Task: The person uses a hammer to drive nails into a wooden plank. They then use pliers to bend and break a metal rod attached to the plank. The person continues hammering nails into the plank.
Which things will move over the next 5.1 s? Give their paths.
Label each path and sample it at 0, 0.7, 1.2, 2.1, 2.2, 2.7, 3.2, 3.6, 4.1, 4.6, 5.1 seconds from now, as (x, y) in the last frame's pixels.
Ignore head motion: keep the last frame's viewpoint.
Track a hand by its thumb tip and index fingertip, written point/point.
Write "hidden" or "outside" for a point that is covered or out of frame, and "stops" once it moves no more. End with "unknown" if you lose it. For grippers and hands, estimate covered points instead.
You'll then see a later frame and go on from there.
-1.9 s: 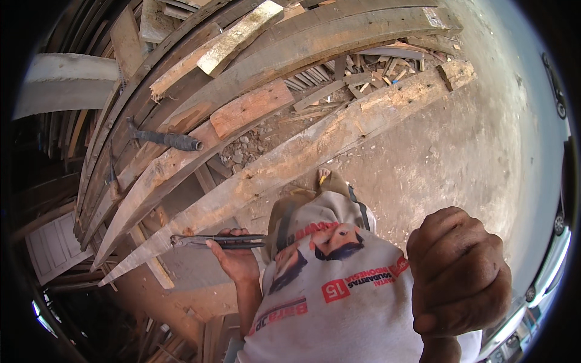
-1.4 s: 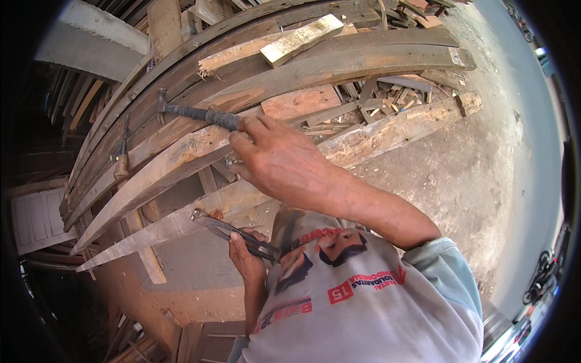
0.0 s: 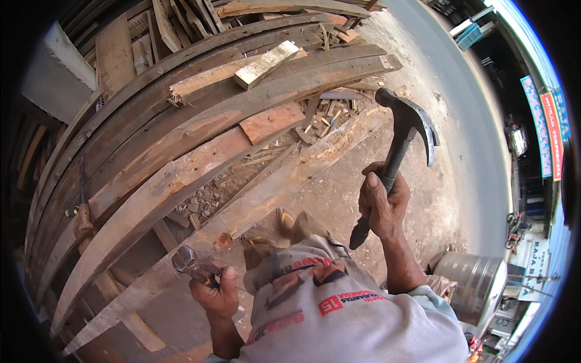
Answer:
claw hammer with black handle: (396, 156) (415, 150) (430, 150) (378, 168) (403, 149) (410, 136) (360, 195) (339, 176) (292, 232) (214, 288) (182, 293)
metal pincer pliers: (200, 270) (188, 214) (185, 213) (185, 210) (185, 210) (185, 210) (183, 217) (182, 213) (239, 288) (250, 323) (209, 339)
left hand: (228, 267)/(220, 266) (211, 219)/(203, 219) (208, 218)/(200, 220) (209, 219)/(202, 219) (210, 218)/(202, 220) (210, 217)/(202, 219) (210, 220)/(202, 221) (209, 218)/(201, 218) (249, 293)/(244, 297) (261, 325)/(263, 326) (218, 337)/(221, 338)
right hand: (370, 174)/(366, 172) (413, 164)/(384, 176) (432, 155)/(405, 163) (379, 178)/(371, 195) (398, 159)/(383, 177) (401, 143)/(386, 160) (351, 212)/(349, 207) (333, 188)/(340, 191) (301, 240)/(298, 235) (219, 285)/(230, 281) (192, 294)/(203, 283)

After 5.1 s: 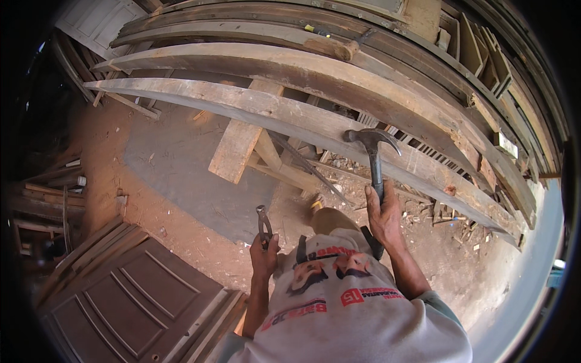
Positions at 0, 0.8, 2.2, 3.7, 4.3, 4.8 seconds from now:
claw hammer with black handle: (377, 179) (364, 171) (290, 113) (277, 132) (268, 127) (285, 135)
metal pincer pliers: (264, 228) (226, 127) (202, 110) (204, 115) stops
left hand: (277, 236)/(273, 240) (237, 139)/(229, 139) (201, 117)/(204, 123) (204, 122)/(204, 126) (208, 123)/(207, 125) (207, 120)/(207, 122)
right hand: (369, 188)/(377, 193) (354, 178)/(356, 188) (268, 122)/(273, 138) (264, 136)/(272, 152) (257, 130)/(263, 146) (275, 139)/(279, 156)

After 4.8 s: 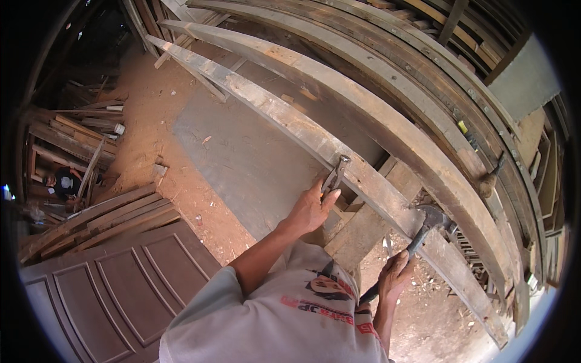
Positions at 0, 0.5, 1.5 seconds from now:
claw hammer with black handle: (411, 247) (399, 237) (389, 237)
left hand: (337, 192)/(329, 185) (322, 195)/(318, 184) (245, 241)/(245, 236)
right hand: (405, 251)/(396, 259) (394, 238)/(382, 243) (392, 231)/(379, 243)

